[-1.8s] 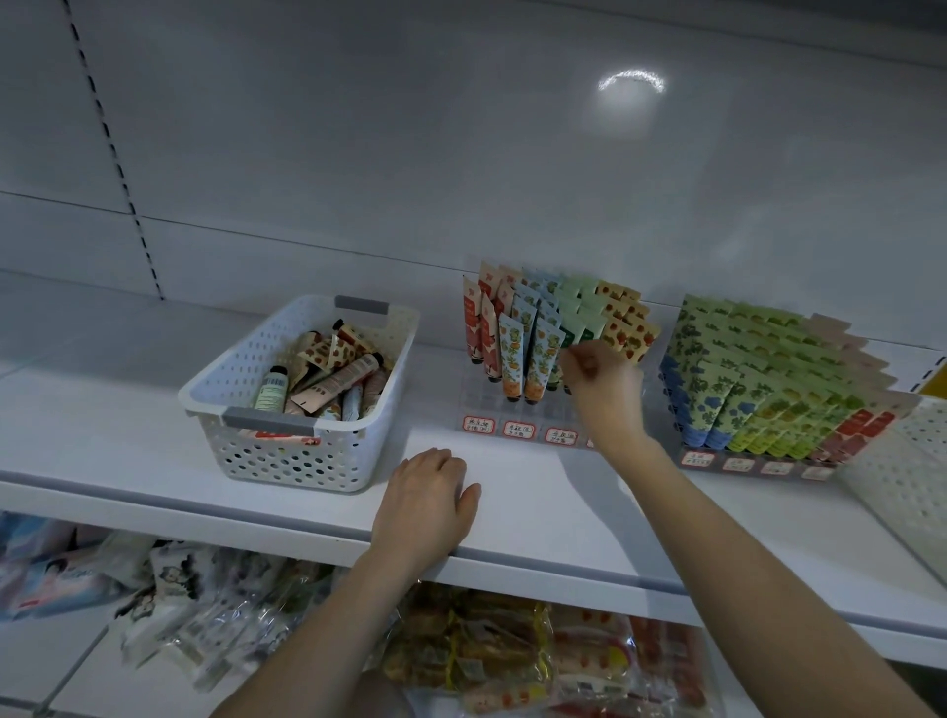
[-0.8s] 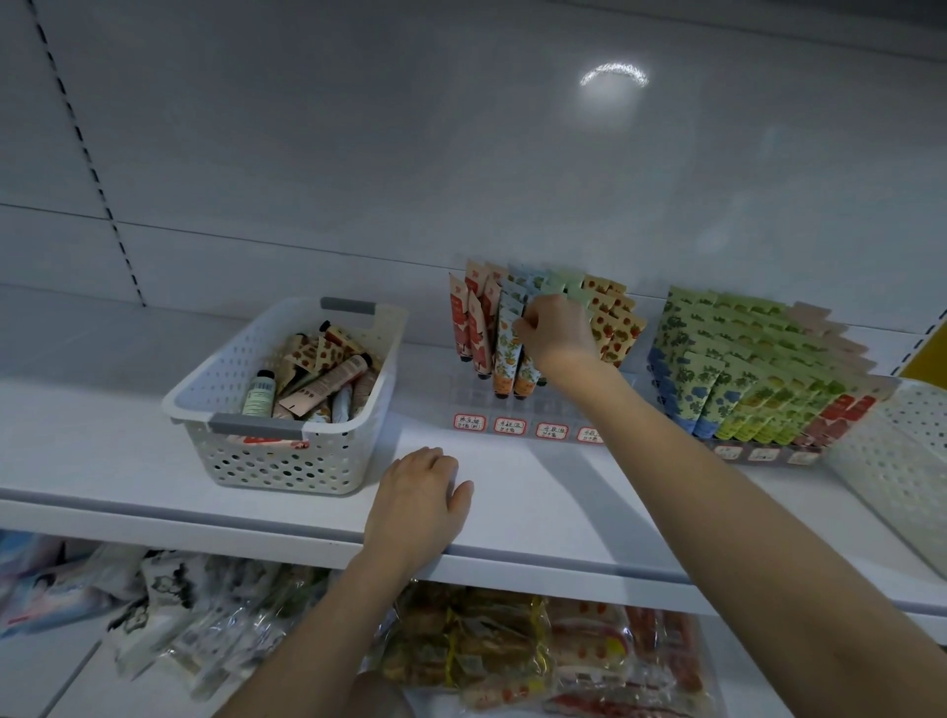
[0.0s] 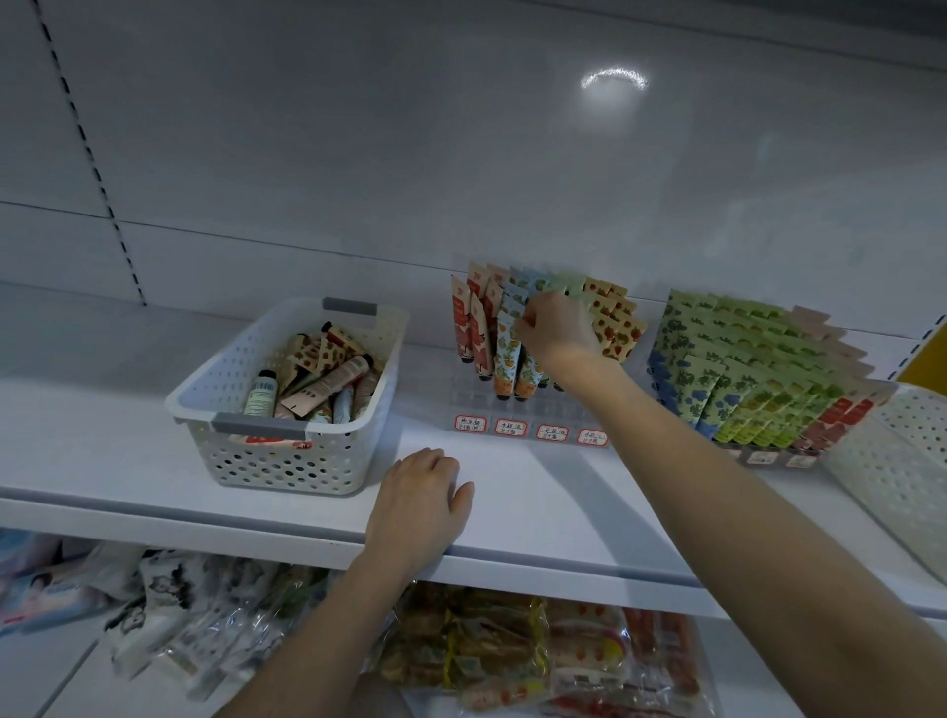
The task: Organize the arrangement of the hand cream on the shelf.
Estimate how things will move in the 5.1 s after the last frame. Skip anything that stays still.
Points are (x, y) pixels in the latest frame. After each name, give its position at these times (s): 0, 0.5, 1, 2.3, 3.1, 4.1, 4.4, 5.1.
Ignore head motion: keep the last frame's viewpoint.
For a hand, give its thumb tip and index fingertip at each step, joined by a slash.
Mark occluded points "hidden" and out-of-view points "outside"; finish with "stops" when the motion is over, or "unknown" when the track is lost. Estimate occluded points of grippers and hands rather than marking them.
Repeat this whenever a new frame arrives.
left hand: (469, 477)/(456, 480) (470, 475)/(457, 473) (473, 469)/(462, 461) (472, 471)/(456, 475) (473, 468)/(462, 465) (322, 321)/(312, 347) (317, 307)/(303, 333) (346, 354)/(338, 354)
right hand: (530, 313)/(538, 337) (541, 317)/(546, 338) (530, 278)/(535, 302) (504, 280)/(501, 290) (517, 284)/(503, 296) (406, 309)/(407, 328) (369, 310)/(373, 311) (356, 323)/(359, 334)

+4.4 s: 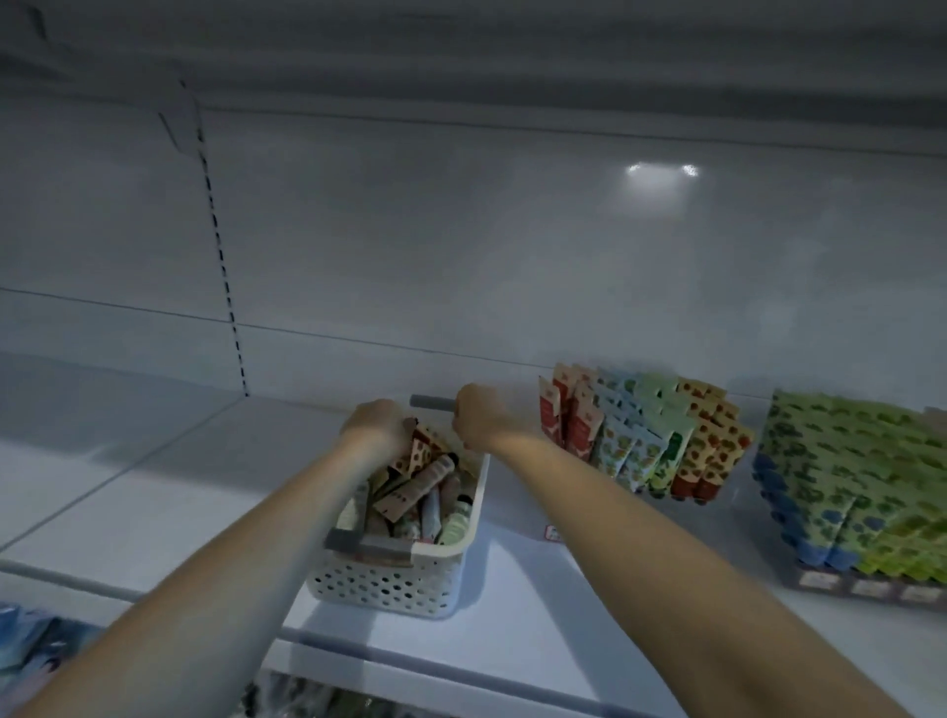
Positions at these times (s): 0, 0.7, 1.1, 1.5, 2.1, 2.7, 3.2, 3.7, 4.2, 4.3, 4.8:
strawberry hand cream tube: hidden (421, 439) (437, 383) (531, 358) (615, 547) (705, 568) (719, 460) (695, 471) (695, 470) (694, 470) (714, 484)
strawberry hand cream tube: hidden hidden (412, 416) (402, 386) (518, 524) (605, 548) (621, 581) (622, 587) (624, 588) (623, 588) (649, 604)
strawberry hand cream tube: hidden hidden (391, 406) (373, 402) (465, 568) (556, 580) (574, 580) (574, 586) (578, 589) (577, 587) (597, 596)
left hand: (412, 410)/(396, 434) (433, 453)/(426, 454) (409, 427)/(406, 425) (429, 412)/(421, 399) (574, 579)/(531, 538) (648, 580)/(609, 566) (638, 585)/(624, 562) (635, 593)/(622, 568) (639, 598)/(624, 568) (639, 596)/(623, 566) (655, 596)/(650, 575)
right hand: (459, 412)/(461, 411) (444, 423)/(444, 431) (427, 395)/(434, 391) (532, 352)/(558, 316) (660, 611)/(668, 562) (723, 610)/(725, 606) (728, 484)/(754, 507) (711, 491)/(732, 511) (711, 489)/(729, 505) (709, 490)/(733, 507) (743, 461)/(721, 468)

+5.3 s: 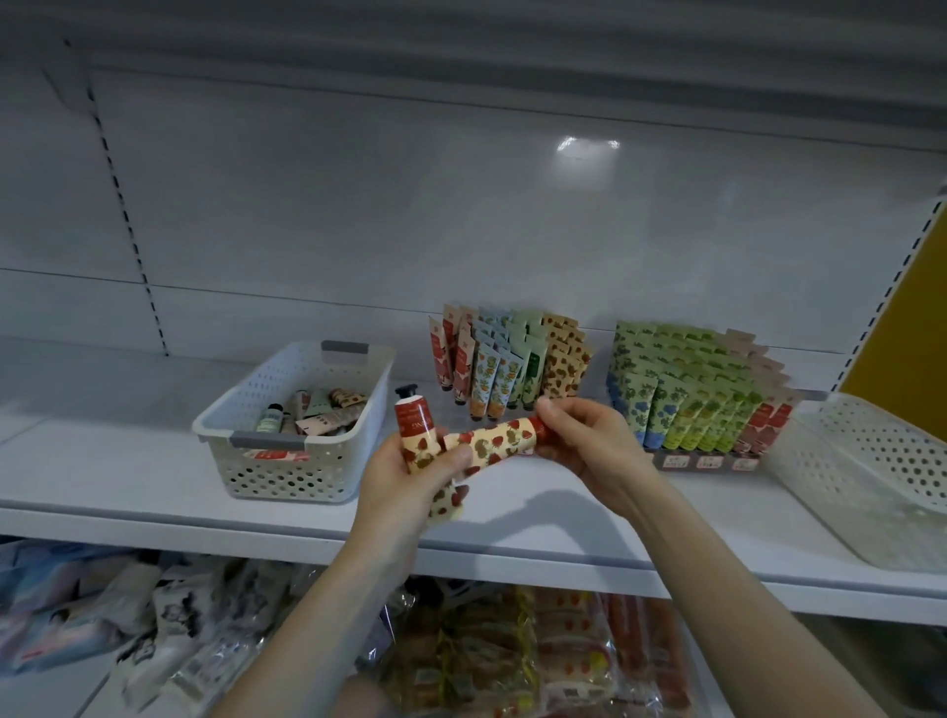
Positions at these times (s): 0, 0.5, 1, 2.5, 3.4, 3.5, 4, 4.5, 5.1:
strawberry hand cream tube: (496, 443) (532, 479) (613, 369) (573, 382) (571, 381) (567, 382) (567, 385) (574, 376) (574, 376)
strawberry hand cream tube: (422, 444) (468, 428) (447, 451) (435, 467) (431, 463) (434, 463) (432, 464) (444, 459) (470, 458)
left hand: (473, 444)/(458, 433) (509, 441)/(496, 430) (464, 451)/(466, 444) (452, 466)/(453, 454) (448, 462)/(450, 450) (451, 462)/(453, 450) (450, 463)/(451, 453) (461, 460)/(462, 445) (439, 464)/(443, 452)
right hand: (533, 406)/(528, 414) (534, 502)/(524, 490) (599, 386)/(610, 393) (572, 402)/(580, 398) (585, 387)/(595, 382) (575, 370)/(580, 373) (570, 362)/(574, 360) (580, 338)/(581, 341) (512, 442)/(510, 444)

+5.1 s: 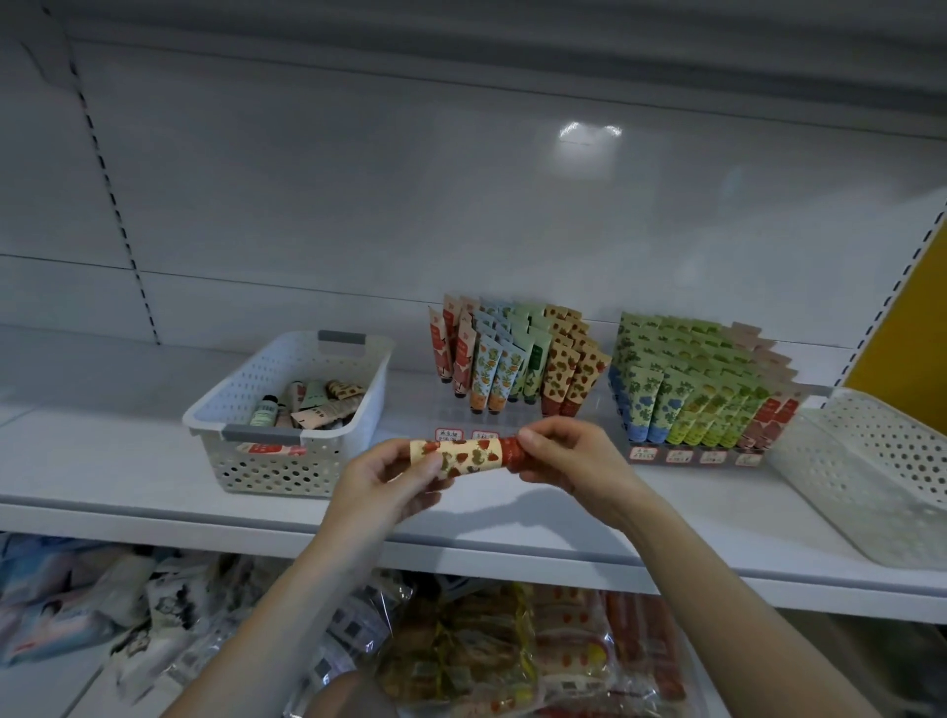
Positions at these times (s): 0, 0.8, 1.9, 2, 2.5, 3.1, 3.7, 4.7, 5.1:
strawberry hand cream tube: (472, 454) (582, 391) (559, 389) stops
left hand: (440, 460)/(444, 448) (493, 474)/(480, 445) (492, 489)/(478, 483) (492, 488)/(479, 482) (492, 488)/(480, 483) (491, 489)/(479, 477) (492, 489)/(481, 474) (491, 489)/(479, 481) (491, 489)/(476, 487)
right hand: (516, 437)/(514, 440) (572, 411)/(581, 407) (560, 410)/(569, 412) (560, 410)/(567, 414) (560, 411)/(564, 411) (557, 407)/(567, 412) stops

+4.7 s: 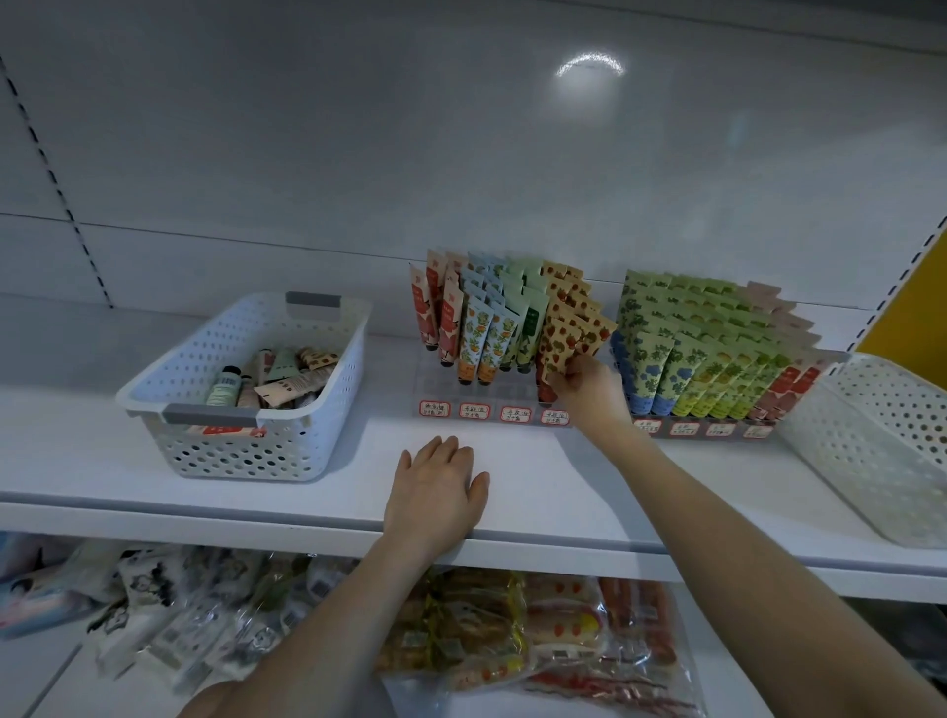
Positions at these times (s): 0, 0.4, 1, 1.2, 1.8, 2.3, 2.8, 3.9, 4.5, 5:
strawberry hand cream tube: (318, 358) (318, 358) (318, 358) (318, 358) (318, 358) (318, 358) (318, 358) (296, 348) (307, 301) (368, 247)
pale green hand cream tube: hidden hidden hidden hidden hidden hidden hidden hidden (303, 357) (283, 286)
left hand: (481, 469)/(469, 458) (480, 469)/(465, 465) (480, 468)/(464, 467) (480, 468)/(464, 465) (481, 468)/(470, 457) (481, 467)/(465, 464) (469, 437)/(455, 426) (305, 367)/(285, 365) (302, 375)/(282, 370) (275, 319)/(258, 304)
right hand: (558, 374)/(572, 388) (559, 374)/(573, 387) (558, 374)/(574, 388) (547, 379)/(569, 388) (560, 375)/(567, 383) (559, 376)/(570, 390) (549, 354)/(547, 356) (314, 357)/(321, 344) (314, 291)/(325, 285) (377, 231)/(389, 223)

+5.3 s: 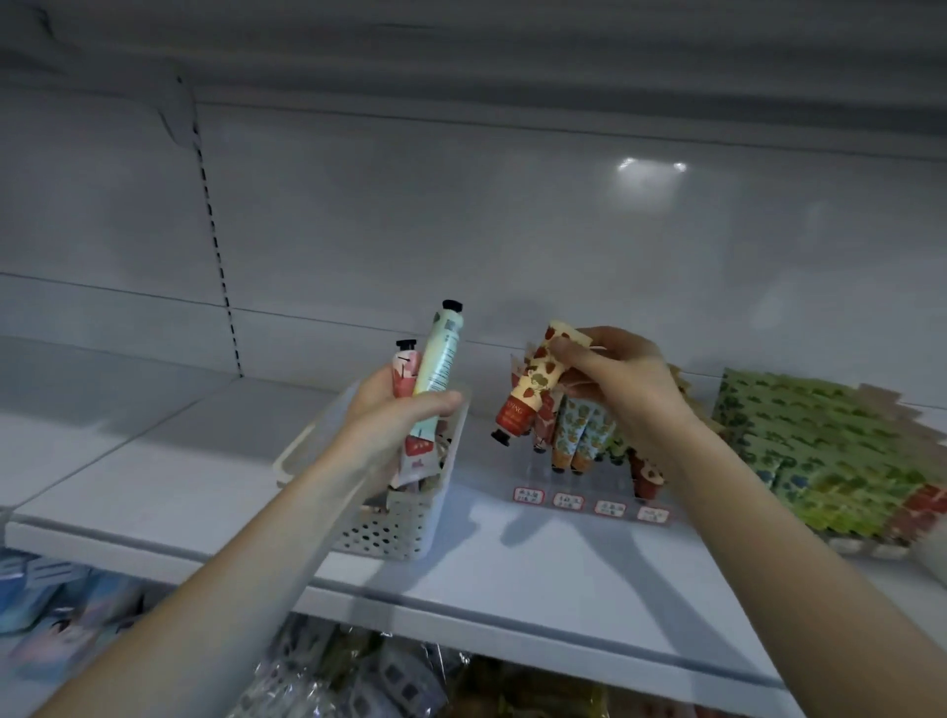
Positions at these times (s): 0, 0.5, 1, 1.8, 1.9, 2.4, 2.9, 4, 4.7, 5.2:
strawberry hand cream tube: (539, 380) (633, 480) (749, 480) (692, 461) (690, 460) (689, 460) (688, 461) hidden (721, 472) (721, 472)
pale green hand cream tube: (435, 370) (562, 494) (564, 515) (557, 516) (556, 516) (560, 526) (559, 527) (606, 536) (604, 572) (650, 536)
pink and red hand cream tube: (410, 415) (536, 566) (538, 581) (539, 575) (537, 575) (544, 584) (541, 586) (571, 596) (507, 558) (505, 558)
left hand: (464, 397)/(445, 372) (596, 539)/(577, 497) (590, 526)/(567, 511) (568, 519)/(555, 503) (566, 519)/(551, 504) (573, 528)/(558, 512) (569, 529)/(557, 516) (619, 558)/(606, 519) (550, 531)/(538, 525) (546, 537)/(535, 529)
right hand: (548, 340)/(554, 342) (640, 446)/(643, 450) (747, 463)/(761, 472) (693, 454)/(694, 454) (691, 454)/(692, 451) (692, 455)/(692, 459) (688, 462)/(693, 454) (649, 436)/(634, 452) (644, 580)/(636, 566) (648, 547)/(649, 514)

